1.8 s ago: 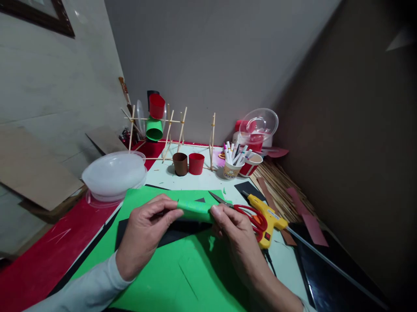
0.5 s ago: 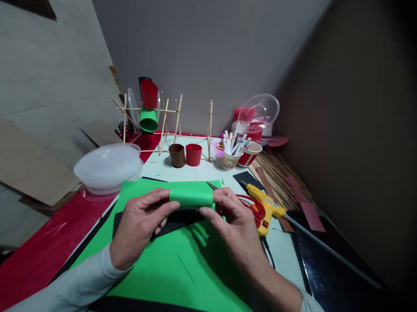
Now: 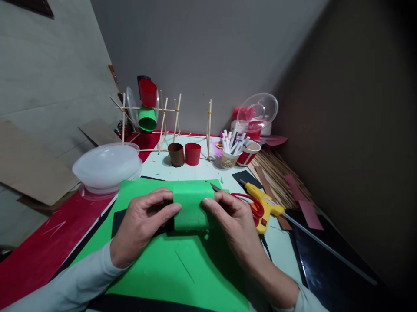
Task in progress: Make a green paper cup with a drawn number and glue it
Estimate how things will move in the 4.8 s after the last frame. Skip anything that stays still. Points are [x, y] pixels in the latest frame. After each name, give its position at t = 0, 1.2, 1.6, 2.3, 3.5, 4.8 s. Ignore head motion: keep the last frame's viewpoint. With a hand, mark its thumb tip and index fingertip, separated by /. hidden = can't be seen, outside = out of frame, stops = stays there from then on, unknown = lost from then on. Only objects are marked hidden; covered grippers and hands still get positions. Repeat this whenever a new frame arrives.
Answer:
green paper tube: [193, 205] [190, 204] [189, 207] [194, 209] [205, 195] [192, 204]
left hand: [184, 204]/[179, 211] [182, 198]/[176, 202] [182, 201]/[174, 200] [175, 189]/[162, 203] [182, 210]/[189, 211] [180, 199]/[175, 201]
right hand: [205, 199]/[213, 214] [193, 208]/[185, 207] [193, 210]/[188, 214] [199, 205]/[193, 206] [209, 194]/[210, 196] [200, 206]/[197, 212]

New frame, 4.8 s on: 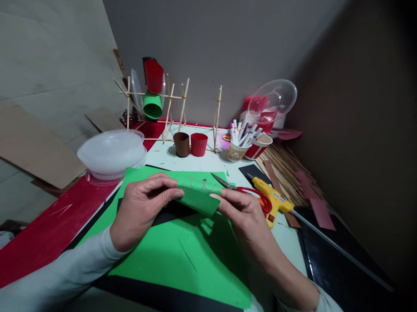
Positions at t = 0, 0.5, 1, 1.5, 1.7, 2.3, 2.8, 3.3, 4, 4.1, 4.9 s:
left hand: [185, 189]/[180, 191] [181, 182]/[173, 190] [184, 183]/[173, 190] [178, 189]/[177, 181] [178, 189]/[179, 179] [175, 180]/[180, 176] [184, 193]/[183, 192] [174, 198]/[180, 200] [178, 187]/[172, 186] [179, 186]/[175, 179] [179, 186]/[180, 184]
right hand: [207, 197]/[202, 203] [211, 192]/[203, 193] [200, 201]/[208, 182] [200, 200]/[204, 190] [202, 196]/[203, 197] [206, 191]/[208, 188] [209, 189]/[211, 186] [211, 191]/[214, 189] [208, 192]/[207, 190] [207, 192]/[207, 191] [203, 194]/[205, 200]

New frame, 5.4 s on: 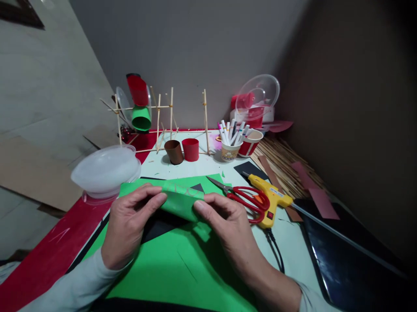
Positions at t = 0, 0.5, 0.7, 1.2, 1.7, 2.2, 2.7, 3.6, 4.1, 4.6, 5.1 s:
green paper tube: [182, 201] [179, 199] [179, 200] [190, 226] [183, 220] [197, 197] [192, 193] [172, 197] stops
left hand: [167, 194]/[163, 192] [169, 188]/[165, 189] [167, 189]/[164, 188] [181, 213]/[190, 216] [182, 222]/[189, 222] [178, 198]/[177, 212] [197, 216]/[190, 201] [164, 211]/[167, 209] [161, 214]/[175, 200] [164, 211]/[170, 211] [165, 203]/[174, 209]
right hand: [194, 202]/[197, 211] [211, 185]/[200, 196] [216, 183]/[208, 187] [185, 219]/[182, 205] [190, 220]/[187, 225] [214, 187]/[214, 190] [214, 189]/[209, 191] [182, 212]/[189, 214] [181, 215]/[187, 215] [181, 216]/[188, 215] [169, 227]/[175, 238]

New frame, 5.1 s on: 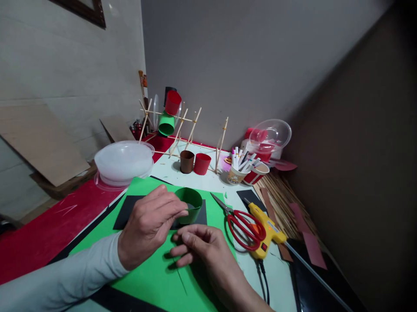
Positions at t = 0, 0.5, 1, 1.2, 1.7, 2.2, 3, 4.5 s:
green paper tube: [188, 205] [195, 212] [199, 214] [201, 212] [205, 205] [208, 202] [188, 214] [199, 206]
left hand: [180, 206]/[187, 215] [187, 215]/[192, 228] [182, 194]/[188, 196] [187, 201]/[186, 202] [192, 204]/[183, 200] [197, 215]/[194, 214] [184, 198]/[186, 200] [198, 213]/[189, 213]
right hand: [178, 230]/[175, 242] [198, 228]/[191, 221] [205, 221]/[197, 225] [205, 219]/[199, 220] [216, 206]/[215, 204] [220, 203]/[221, 202] [215, 210]/[215, 230] [209, 217]/[207, 220]

